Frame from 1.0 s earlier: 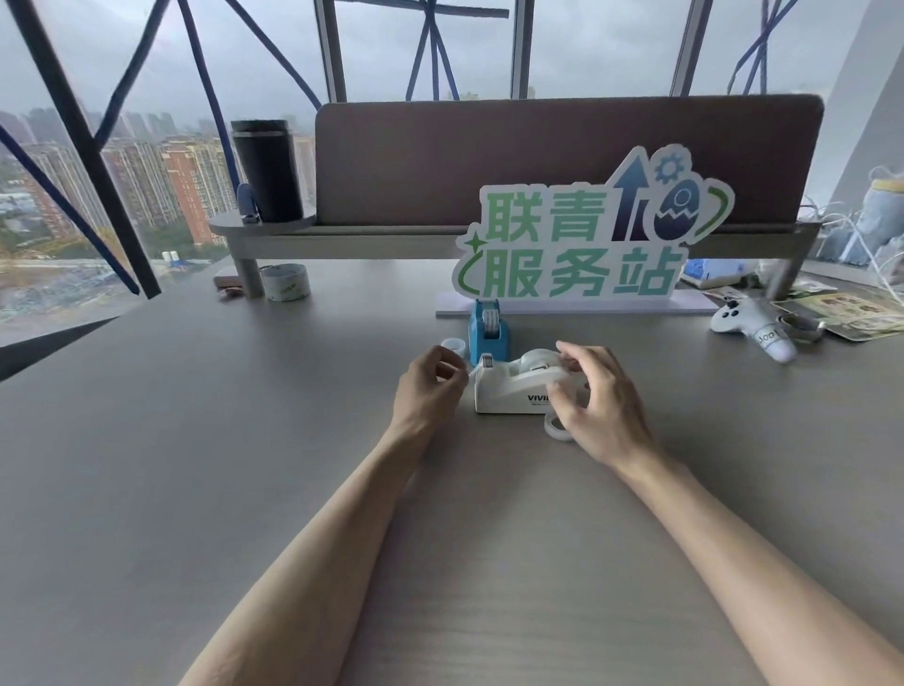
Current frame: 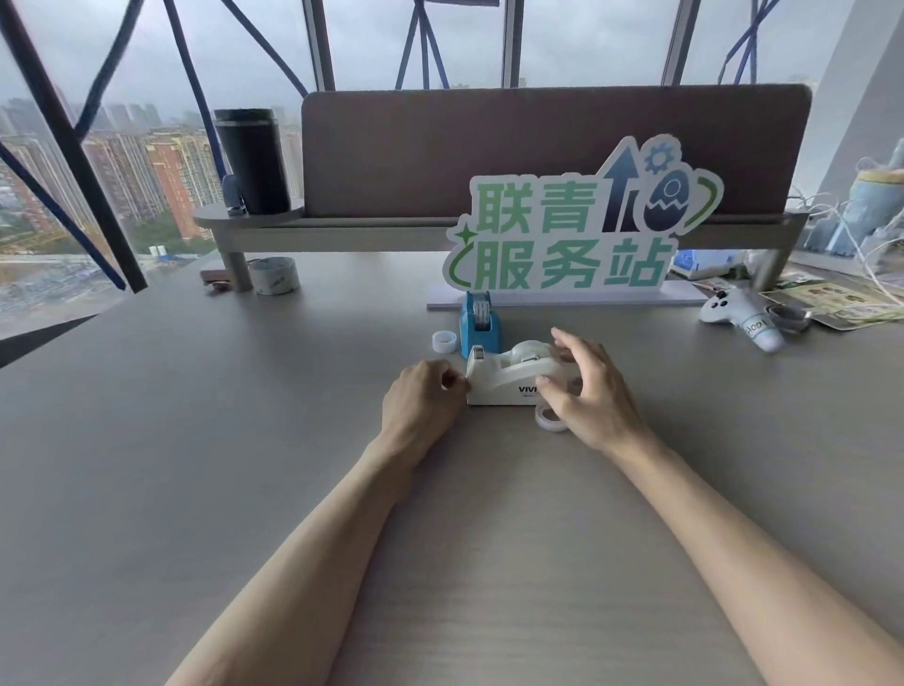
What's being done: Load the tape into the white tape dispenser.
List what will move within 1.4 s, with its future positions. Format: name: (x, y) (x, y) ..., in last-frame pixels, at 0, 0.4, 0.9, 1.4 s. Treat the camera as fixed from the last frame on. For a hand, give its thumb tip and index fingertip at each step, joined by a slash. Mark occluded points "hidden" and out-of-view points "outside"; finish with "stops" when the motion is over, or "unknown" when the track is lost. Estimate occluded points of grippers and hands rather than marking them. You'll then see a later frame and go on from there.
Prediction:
white tape dispenser: (514, 378) (525, 376) (552, 376) (548, 360)
left hand: (457, 381)/(460, 387) (481, 381)/(474, 389) (523, 385)/(519, 374) (551, 386)/(529, 379)
right hand: (541, 377)/(550, 330) (552, 373)/(554, 341) (565, 393)/(586, 373) (560, 383)/(573, 360)

